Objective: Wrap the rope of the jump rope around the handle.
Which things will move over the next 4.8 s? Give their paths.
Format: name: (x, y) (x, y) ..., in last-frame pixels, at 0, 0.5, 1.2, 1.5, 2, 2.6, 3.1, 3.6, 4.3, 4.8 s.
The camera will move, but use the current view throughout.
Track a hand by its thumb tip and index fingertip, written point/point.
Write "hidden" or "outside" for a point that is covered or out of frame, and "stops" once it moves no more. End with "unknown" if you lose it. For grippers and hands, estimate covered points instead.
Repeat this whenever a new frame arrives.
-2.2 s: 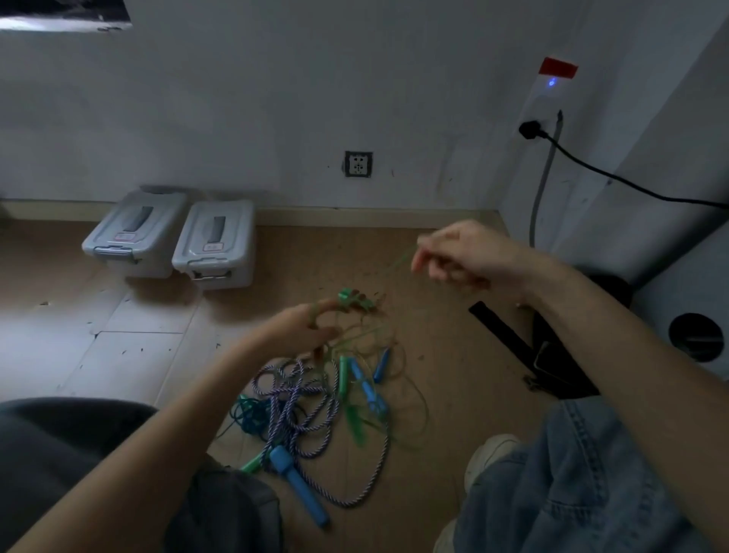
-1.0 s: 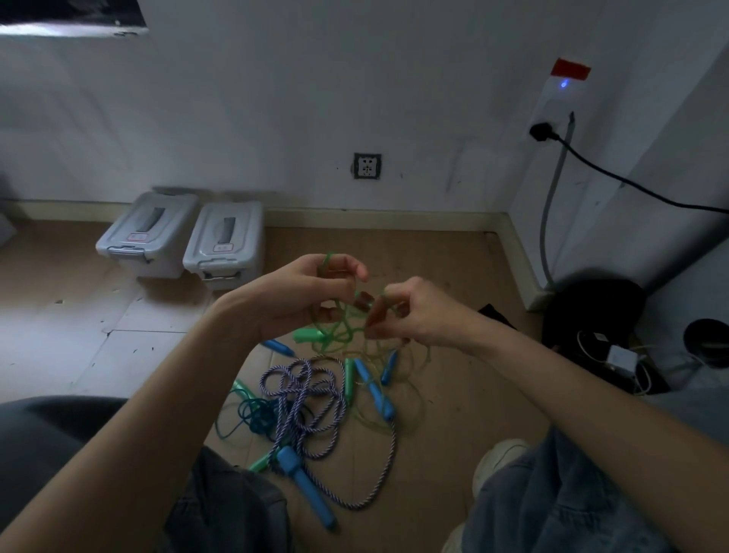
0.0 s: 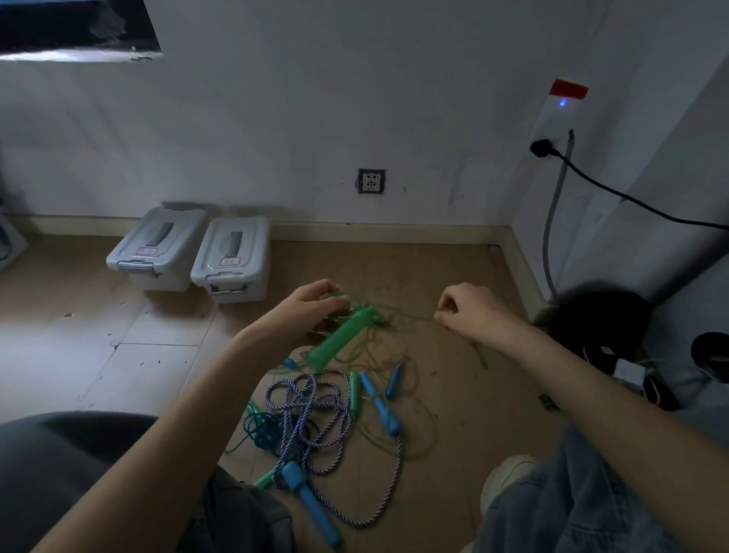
translucent green jump rope: (351, 331) (370, 331) (397, 330) (369, 345) (392, 316) (385, 329) (388, 315) (332, 343) (372, 386) (340, 406)
left hand: (351, 300)/(351, 308) (382, 308)/(371, 270) (348, 346)/(351, 342) (347, 305)/(377, 299) (311, 247)/(312, 241) (357, 353)/(342, 374) (379, 313)/(367, 337) (334, 328)/(346, 343) (362, 369)/(351, 373) (329, 395)/(331, 391)
right hand: (433, 318)/(441, 311) (395, 304)/(397, 305) (435, 265)/(438, 266) (405, 320)/(399, 293) (413, 300)/(417, 320) (471, 207)/(457, 227) (440, 232)/(434, 241) (452, 313)/(442, 292) (410, 385)/(405, 386) (343, 401)/(355, 400)

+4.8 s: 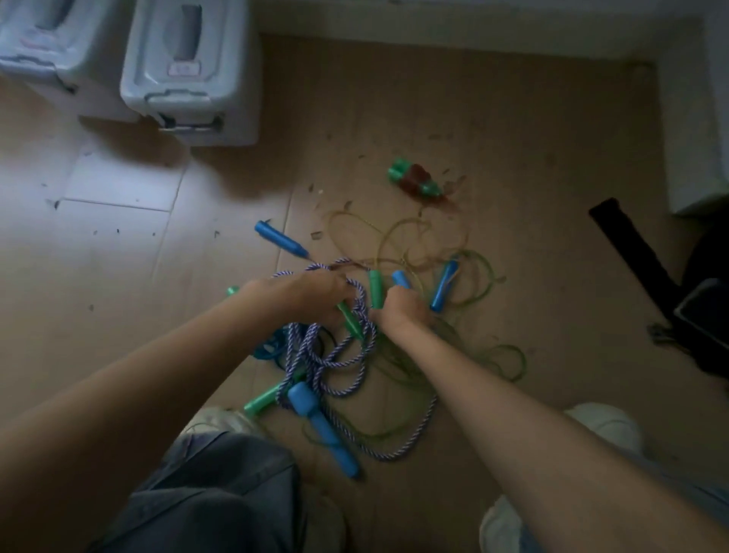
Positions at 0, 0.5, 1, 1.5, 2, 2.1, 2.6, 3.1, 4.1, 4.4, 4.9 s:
translucent green jump rope: (364, 319) (562, 130) (439, 145) outside (540, 53) (683, 51) (535, 383) (477, 42) outside (523, 325) hidden
left hand: (350, 313)/(353, 303) (516, 150)/(534, 62) (390, 189)/(367, 191) outside (475, 106)/(450, 110) (564, 140)/(542, 165) (483, 346)/(470, 314) (420, 123)/(379, 157) (658, 379)/(692, 345) (458, 309)/(451, 254) (500, 156)/(522, 153)
right hand: (369, 308)/(385, 305) (592, 45)/(602, 166) outside outside/(597, 279) outside/(650, 25) outside/(609, 141) (534, 335)/(500, 302) (667, 287)/outside (715, 224)/outside unknown

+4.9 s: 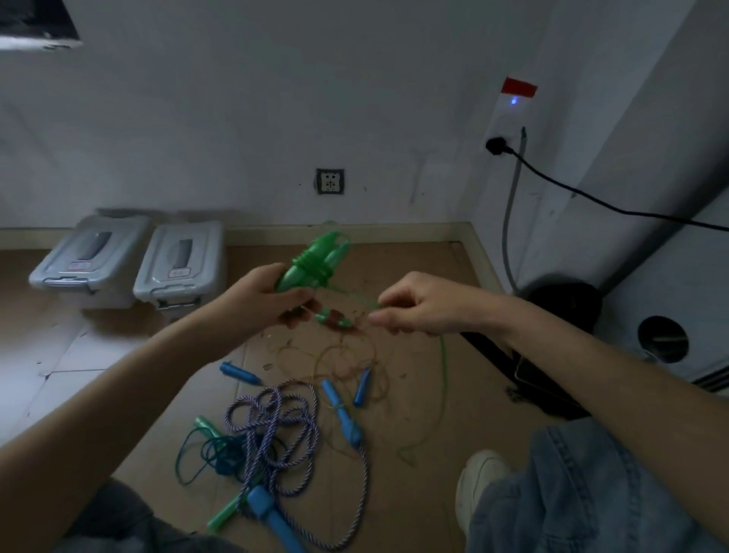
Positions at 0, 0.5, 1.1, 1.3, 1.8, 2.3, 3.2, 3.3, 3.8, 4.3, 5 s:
translucent green jump rope: (314, 263) (384, 386) (341, 330) (378, 361) (342, 365) (351, 361) (346, 330) (345, 317) (323, 284) (343, 316) (336, 316)
left hand: (312, 293)/(318, 292) (364, 401)/(369, 399) (333, 349)/(328, 352) (362, 379)/(366, 379) (318, 378)/(328, 380) (328, 369)/(337, 372) (345, 364)/(350, 330) (366, 361)/(364, 294) (335, 254)/(347, 237) (356, 301)/(365, 304) (345, 294)/(353, 304)
right hand: (361, 311)/(391, 334) (351, 339)/(385, 333) (354, 303)/(382, 323) (354, 312)/(385, 328) (348, 320)/(374, 326) (349, 299)/(375, 310) (352, 299)/(363, 310) (349, 284)/(361, 297) (393, 235)/(384, 231) (370, 275)/(368, 278) (394, 241)/(388, 245)

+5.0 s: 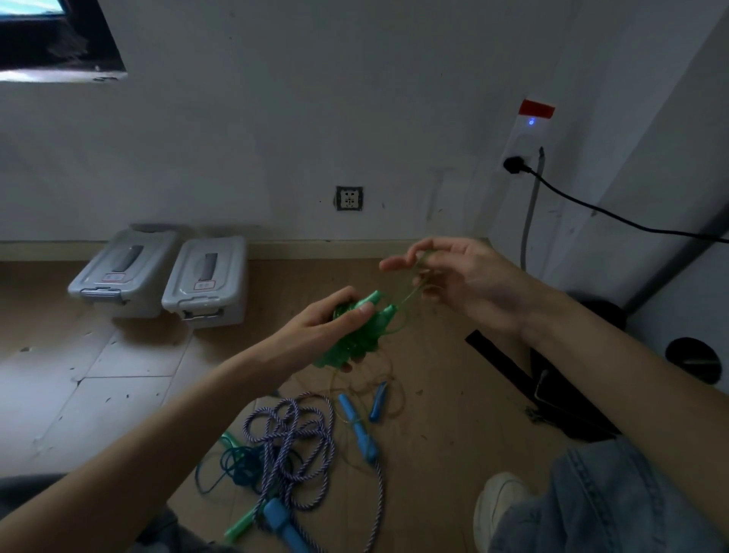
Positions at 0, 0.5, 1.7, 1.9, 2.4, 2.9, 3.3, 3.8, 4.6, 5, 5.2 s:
translucent green jump rope: (358, 332) (352, 340) (372, 341) (369, 343) (368, 344) (362, 349) (357, 360) (353, 369) (318, 331) stops
left hand: (367, 310)/(374, 320) (369, 313)/(377, 327) (380, 330)/(385, 325) (381, 333)/(380, 330) (377, 332)/(375, 327) (370, 333)/(376, 344) (373, 332)/(380, 342) (356, 336)/(359, 334) (306, 341)/(288, 336) (261, 450)/(261, 450) (273, 501)/(261, 494)
right hand: (415, 260)/(409, 264) (413, 255)/(410, 264) (393, 330)/(384, 323) (393, 334)/(384, 330) (384, 337)/(382, 319) (387, 335)/(374, 328) (419, 281)/(411, 277) (390, 340)/(387, 325) (354, 322)/(356, 315) (291, 477)/(300, 472) (282, 536)/(292, 495)

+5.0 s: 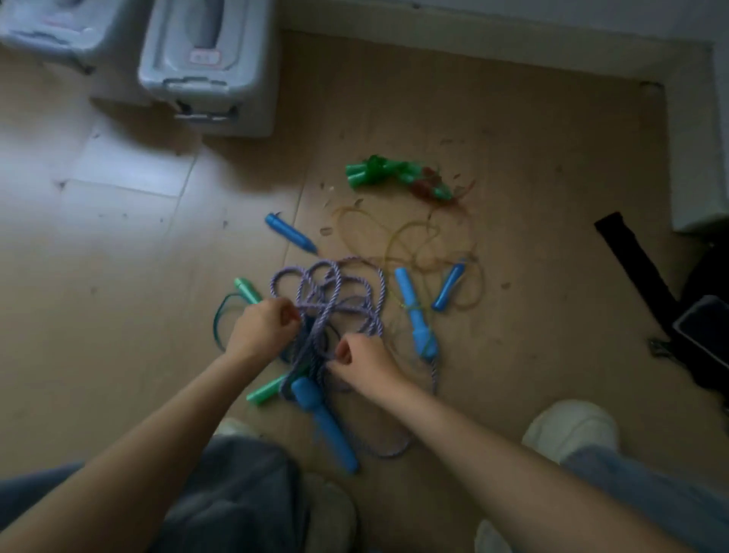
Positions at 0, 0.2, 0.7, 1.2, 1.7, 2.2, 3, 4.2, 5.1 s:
purple braided jump rope with blue handles: (336, 319) (335, 319) (369, 299) (348, 328) (414, 225) (500, 174) (391, 426) (436, 421) (477, 399)
left hand: (292, 320)/(293, 318) (305, 375)/(291, 362) (304, 278)/(307, 290) (317, 295)/(312, 259) (378, 213)/(368, 229) unknown
right hand: (328, 360)/(340, 354) (313, 412)/(327, 370) (448, 265)/(466, 253) (357, 314)/(357, 285) (515, 158)/(535, 152) outside unknown

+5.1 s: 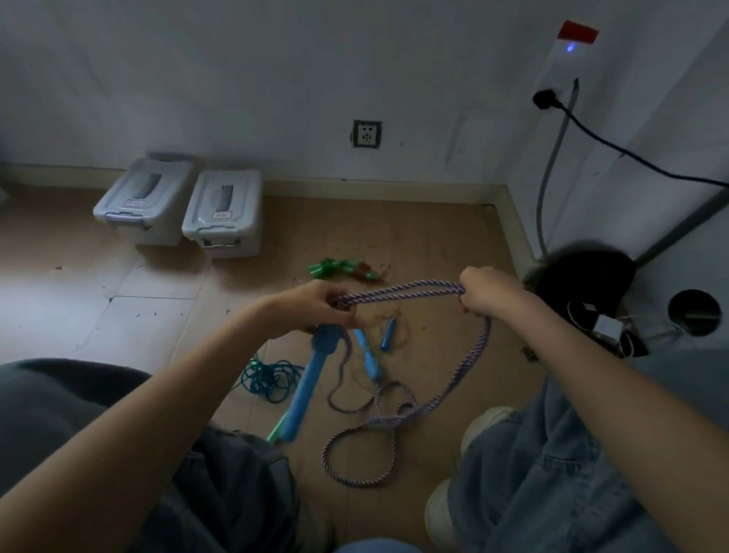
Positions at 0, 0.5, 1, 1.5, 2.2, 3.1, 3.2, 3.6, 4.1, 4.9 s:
purple braided jump rope with blue handles: (382, 359) (383, 399) (363, 403) (383, 330) (349, 342) (377, 298) (375, 308) (383, 293) (382, 288) (395, 375)
thin yellow jump rope with blue handles: (374, 324) (374, 324) (374, 324) (387, 287) (391, 301) (396, 317) stops
left hand: (363, 323)/(356, 318) (317, 360)/(326, 348) (306, 359)/(309, 356) (364, 292)/(352, 274) (313, 275)/(305, 274) (334, 222)/(330, 261) (346, 226)/(347, 278) (364, 271)/(371, 266) (328, 286)/(345, 281) (356, 385)/(370, 378)
right hand: (462, 294)/(461, 299) (423, 360)/(408, 335) (366, 350)/(372, 342) (385, 231)/(389, 233) (408, 228)/(411, 225) (356, 264)/(341, 236) (359, 276)/(348, 242) (371, 270)/(361, 223) (419, 252)/(419, 256) (379, 334)/(370, 325)

